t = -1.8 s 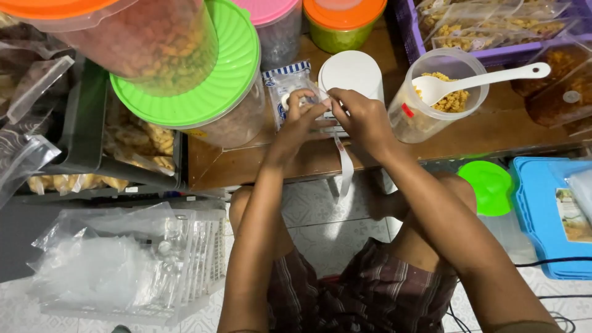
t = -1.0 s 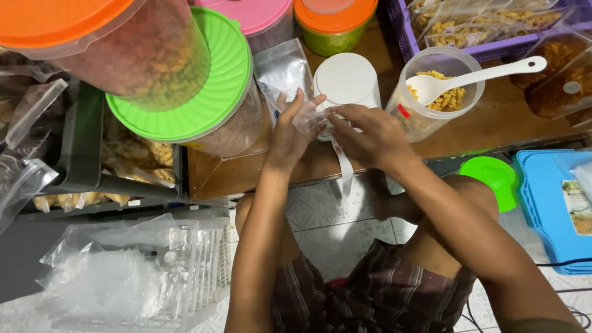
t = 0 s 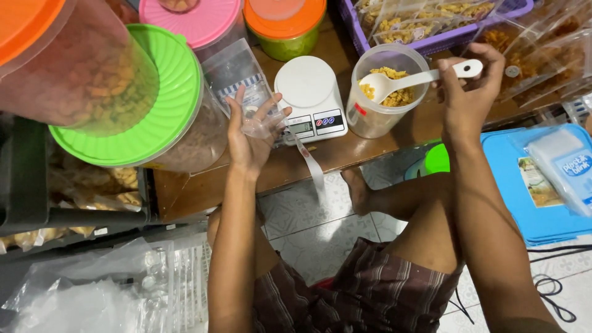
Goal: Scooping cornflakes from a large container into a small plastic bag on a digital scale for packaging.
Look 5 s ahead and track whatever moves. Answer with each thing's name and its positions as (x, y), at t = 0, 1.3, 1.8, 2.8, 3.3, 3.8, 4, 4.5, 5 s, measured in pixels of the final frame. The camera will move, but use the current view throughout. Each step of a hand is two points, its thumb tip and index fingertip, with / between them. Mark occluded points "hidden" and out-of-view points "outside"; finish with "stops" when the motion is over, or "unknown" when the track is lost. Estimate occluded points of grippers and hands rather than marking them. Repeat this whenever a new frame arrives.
small clear plastic bag: (240, 83) (244, 94) (241, 93) (236, 84) (243, 71) (235, 69) (232, 72) (230, 77) (240, 77)
white plastic serving spoon: (413, 80) (302, 171) (302, 165) (290, 158) (288, 153) (281, 149) (285, 145) (289, 150) (290, 144)
left hand: (227, 100)/(243, 83) (210, 103)/(242, 82) (202, 104)/(238, 84) (231, 99)/(239, 80) (268, 116)/(266, 79) (256, 112)/(256, 78) (257, 115)/(252, 77) (237, 118)/(249, 92) (264, 108)/(279, 86)
right hand: (443, 60)/(471, 51) (328, 229)/(331, 223) (322, 218)/(323, 215) (325, 209)/(313, 205) (319, 195)/(297, 197) (300, 206)/(283, 186) (310, 195)/(298, 177) (311, 173)/(307, 172) (304, 173)/(304, 169)

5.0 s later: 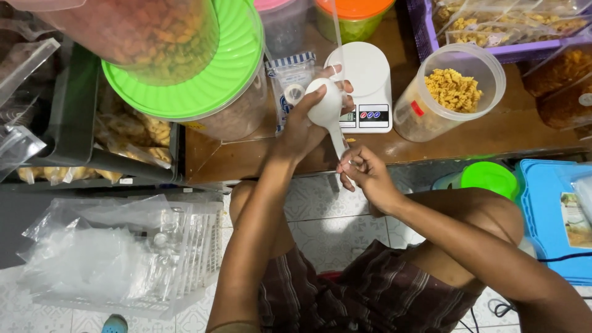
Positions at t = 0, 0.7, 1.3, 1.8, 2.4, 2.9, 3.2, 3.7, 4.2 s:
small clear plastic bag: (303, 51) (312, 60) (309, 75) (327, 83) (330, 87) (296, 68) (303, 72) (281, 87) (303, 90)
white plastic serving spoon: (336, 131) (330, 106) (324, 128) (336, 115) (334, 114) (327, 141) (337, 150) (346, 160) (384, 83)
left hand: (322, 88)/(340, 68) (313, 90)/(349, 64) (326, 93)/(339, 63) (338, 96)/(359, 83) (337, 96)/(361, 89) (305, 79)/(317, 55) (314, 81)/(320, 55) (287, 77)/(284, 53) (264, 81)/(292, 62)
right hand: (343, 163)/(344, 160) (344, 147)/(341, 144) (328, 168)/(326, 162) (336, 153)/(340, 155) (332, 155)/(336, 157) (339, 178)/(336, 178) (353, 187)/(345, 186) (362, 197)/(350, 188) (352, 140)/(365, 136)

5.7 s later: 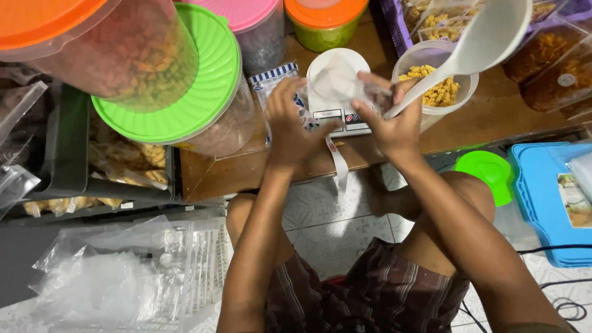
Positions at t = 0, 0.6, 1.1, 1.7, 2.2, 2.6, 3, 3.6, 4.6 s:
small clear plastic bag: (339, 88) (361, 136) (374, 129) (410, 144) (410, 186) (414, 172) (410, 157) (406, 136) (391, 118)
white plastic serving spoon: (455, 63) (411, 88) (433, 67) (468, 84) (461, 122) (453, 105) (461, 103) (457, 94) (465, 77)
open clear container of cornflakes: (432, 85) (432, 85) (432, 85) (426, 90) (418, 120) (419, 108) (421, 96) (421, 88) (424, 90)
left hand: (344, 126)/(305, 83) (374, 157)/(366, 88) (390, 144)/(383, 113) (416, 149)/(412, 123) (416, 185)/(409, 165) (418, 170)/(413, 150) (413, 157)/(407, 135) (419, 150)/(405, 109) (409, 135)/(398, 91)
right hand: (349, 104)/(391, 96) (357, 142)/(389, 130) (430, 108)/(458, 90) (474, 91)/(527, 79) (470, 159)/(465, 143) (449, 114)/(450, 112) (470, 97)/(466, 103) (480, 80)/(463, 87) (506, 59)/(496, 59)

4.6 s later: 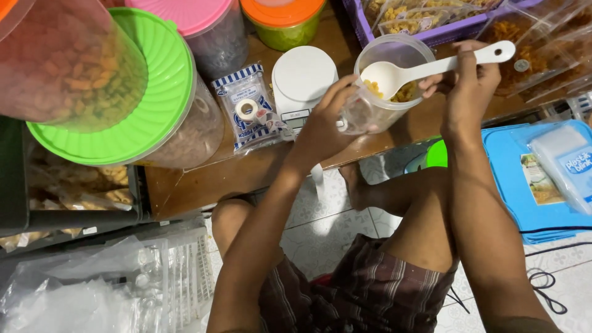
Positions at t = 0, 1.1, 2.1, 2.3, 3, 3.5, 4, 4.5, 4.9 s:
small clear plastic bag: (358, 116) (302, 103) (303, 104) (313, 108) (316, 114) (300, 125) (302, 111) (308, 113) (313, 114)
white plastic serving spoon: (427, 68) (392, 68) (389, 88) (432, 63) (413, 78) (420, 75) stops
left hand: (377, 131)/(362, 87) (329, 118)/(289, 84) (328, 115)/(293, 89) (334, 117)/(309, 99) (333, 120)/(318, 92) (313, 120)/(308, 83) (323, 116)/(302, 93) (326, 124)/(303, 85) (327, 124)/(313, 88)
right hand: (464, 49)/(455, 48) (445, 54)/(436, 57) (423, 113)/(431, 97) (466, 64)/(455, 58) (426, 70)/(416, 76) (447, 61)/(429, 68) (434, 66)/(418, 74) (436, 65)/(420, 73) (443, 56)/(421, 69)

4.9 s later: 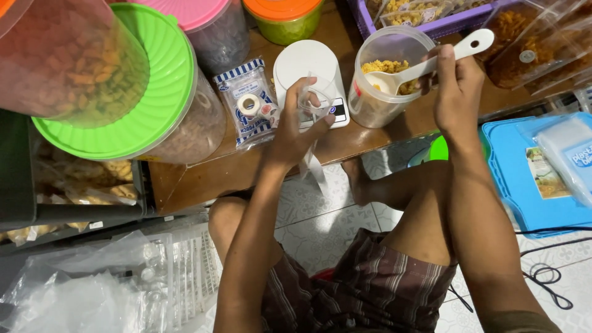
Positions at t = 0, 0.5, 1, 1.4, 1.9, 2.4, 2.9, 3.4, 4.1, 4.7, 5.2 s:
small clear plastic bag: (315, 106) (320, 103) (313, 101) (304, 97) (295, 95) (281, 95) (282, 95) (280, 91) (280, 93) (286, 93) (293, 96)
white plastic serving spoon: (421, 68) (446, 59) (445, 48) (386, 70) (336, 98) (411, 53) (439, 52) (402, 69) (418, 68) (416, 67) (435, 59)
left hand: (329, 116)/(315, 81) (344, 124)/(308, 77) (339, 119)/(299, 76) (334, 112)/(289, 73) (322, 104)/(278, 68) (299, 95)/(263, 66) (304, 97)/(264, 68) (308, 99)/(259, 69) (305, 99)/(264, 69) (307, 100)/(268, 71) (318, 106)/(276, 72)
right hand: (446, 47)/(423, 61) (491, 33)/(460, 45) (501, 37)/(480, 42) (434, 66)/(417, 65) (363, 128)/(354, 106) (447, 71)/(439, 56) (477, 48)/(461, 47) (403, 68)/(402, 70) (445, 47)/(427, 60) (438, 46)/(417, 58) (478, 35)/(451, 47)

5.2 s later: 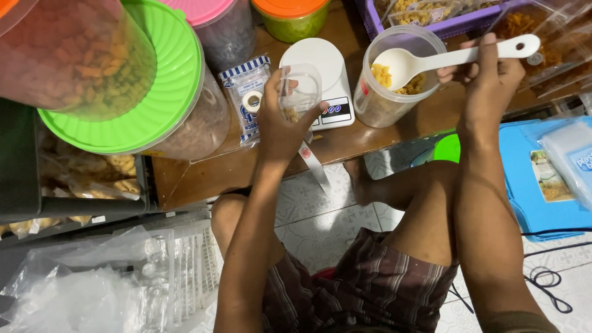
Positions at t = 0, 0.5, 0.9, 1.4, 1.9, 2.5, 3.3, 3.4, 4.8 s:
small clear plastic bag: (301, 94) (305, 96) (309, 93) (306, 97) (294, 94) (297, 96) (300, 95) (305, 98) (345, 114)
white plastic serving spoon: (444, 60) (462, 46) (400, 61) (353, 97) (442, 48) (417, 64) (428, 68) (428, 67) (447, 64)
left hand: (326, 105)/(284, 70) (330, 107)/(289, 71) (334, 110)/(297, 72) (332, 108)/(289, 67) (314, 100)/(282, 69) (314, 98)/(283, 70) (321, 102)/(286, 69) (327, 105)/(295, 70) (361, 135)/(338, 89)
right hand: (489, 37)/(460, 48) (521, 36)/(496, 38) (459, 53)/(436, 56) (379, 135)/(369, 108) (486, 63)/(473, 48) (430, 54)/(419, 59) (457, 48)/(435, 57) (457, 45)/(434, 57) (491, 37)/(454, 54)

